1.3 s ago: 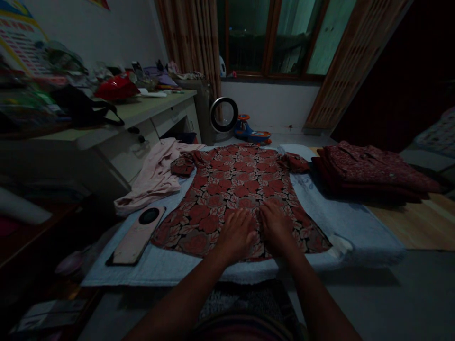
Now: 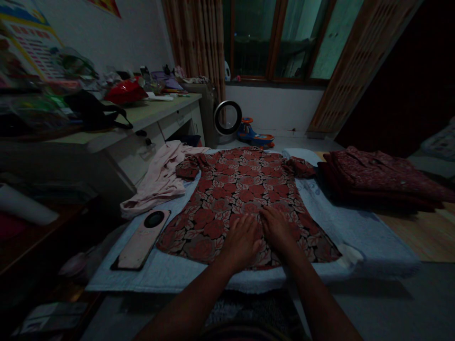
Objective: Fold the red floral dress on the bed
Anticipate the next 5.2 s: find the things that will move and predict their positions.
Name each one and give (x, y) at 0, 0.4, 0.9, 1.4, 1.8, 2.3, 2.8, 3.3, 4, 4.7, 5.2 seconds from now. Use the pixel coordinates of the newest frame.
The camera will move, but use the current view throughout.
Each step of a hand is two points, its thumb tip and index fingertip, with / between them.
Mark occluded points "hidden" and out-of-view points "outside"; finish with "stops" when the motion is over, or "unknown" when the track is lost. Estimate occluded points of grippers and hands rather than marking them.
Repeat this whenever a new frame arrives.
left hand: (261, 241)/(258, 221) (260, 241)/(258, 220) (259, 241)/(257, 218) (260, 239)/(255, 219) (243, 215)/(246, 207) (231, 211)/(234, 204) (216, 203)/(218, 195) (225, 209)/(227, 204) (230, 221)/(230, 212) (202, 219)/(206, 214) (198, 231)/(210, 218)
right hand: (264, 218)/(258, 211) (273, 214)/(268, 208) (261, 219)/(254, 210) (258, 221)/(253, 209) (253, 224)/(250, 208) stops

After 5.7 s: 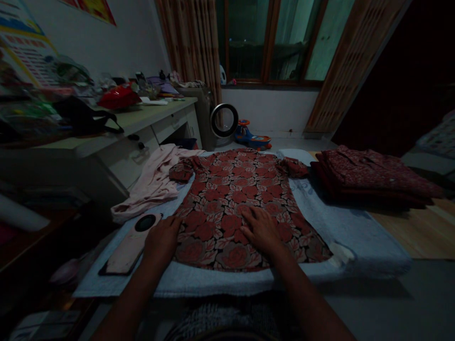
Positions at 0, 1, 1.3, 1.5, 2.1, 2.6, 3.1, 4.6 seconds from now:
left hand: (173, 230)/(182, 221) (176, 228)/(186, 218) (219, 213)/(224, 205) (239, 217)/(245, 209) (245, 222)/(248, 211) (244, 223)/(248, 211) (244, 222)/(246, 209) (243, 223)/(244, 209)
right hand: (244, 228)/(242, 212) (244, 228)/(241, 212) (244, 228)/(243, 210) (244, 227)/(245, 208) (250, 224)/(246, 209) (277, 218)/(273, 208) (252, 214)/(247, 207) (272, 203)/(268, 196)

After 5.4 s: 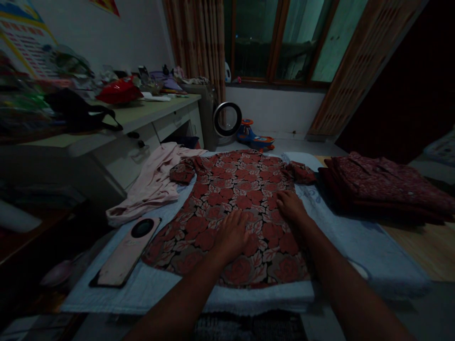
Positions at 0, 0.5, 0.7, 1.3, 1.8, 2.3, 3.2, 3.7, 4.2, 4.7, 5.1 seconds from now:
left hand: (247, 232)/(248, 217) (246, 231)/(248, 215) (246, 232)/(248, 214) (229, 203)/(232, 195) (207, 187)/(208, 182) (220, 185)/(222, 182) (247, 193)/(244, 186) stops
right hand: (277, 200)/(276, 195) (251, 200)/(247, 198) (245, 207)/(241, 201) (245, 207)/(241, 199) (245, 207)/(241, 199) (246, 207)/(240, 199) (267, 199)/(265, 195) (253, 187)/(251, 184) (263, 187)/(263, 183) (281, 185)/(283, 179) (284, 184)/(280, 180)

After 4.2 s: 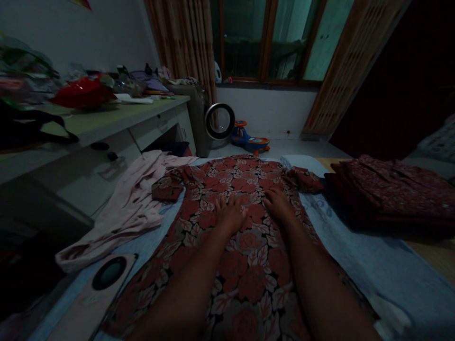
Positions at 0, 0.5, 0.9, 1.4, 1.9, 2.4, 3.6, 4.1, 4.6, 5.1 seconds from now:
left hand: (247, 210)/(241, 198) (247, 209)/(240, 198) (247, 209)/(241, 198) (247, 209)/(241, 197) (247, 209)/(241, 197) (243, 207)/(240, 197) (214, 187)/(216, 184) (217, 184)/(217, 180) (243, 196)/(247, 187) (245, 198)/(247, 190)
right hand: (264, 199)/(263, 193) (284, 196)/(286, 188) (287, 194)/(283, 189) (258, 197)/(250, 193) (266, 197)/(269, 192) (243, 197)/(238, 197) (240, 201)/(237, 195) (240, 201)/(236, 194) (251, 195)/(245, 184) (263, 194)/(260, 189)

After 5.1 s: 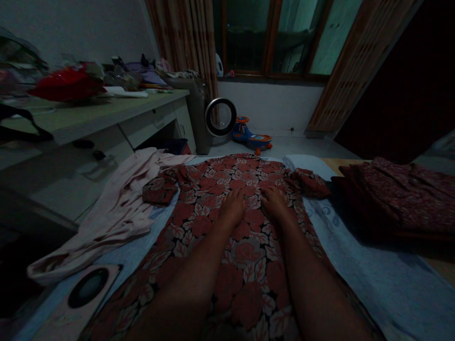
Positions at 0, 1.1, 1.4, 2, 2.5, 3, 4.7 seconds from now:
right hand: (263, 198)/(260, 192) (268, 197)/(269, 194) (277, 195)/(283, 189) (256, 200)/(254, 196) (280, 196)/(282, 190) (257, 198)/(254, 191) (258, 186)/(255, 182)

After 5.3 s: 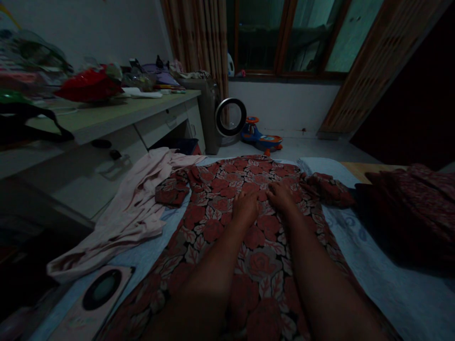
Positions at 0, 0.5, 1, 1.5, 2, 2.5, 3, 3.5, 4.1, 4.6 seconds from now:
left hand: (257, 204)/(261, 197) (257, 203)/(260, 196) (256, 204)/(260, 198) (256, 204)/(260, 197) (254, 202)/(255, 188) (254, 199)/(259, 190) (233, 187)/(238, 181) (227, 180)/(229, 175) (253, 186)/(256, 183) (264, 193)/(261, 186)
right hand: (268, 191)/(267, 187) (282, 188)/(285, 180) (272, 192)/(272, 188) (281, 188)/(281, 181) (258, 197)/(251, 191) (255, 197)/(252, 190) (254, 198)/(252, 190) (254, 198)/(252, 191) (257, 197)/(251, 187) (283, 190)/(282, 186)

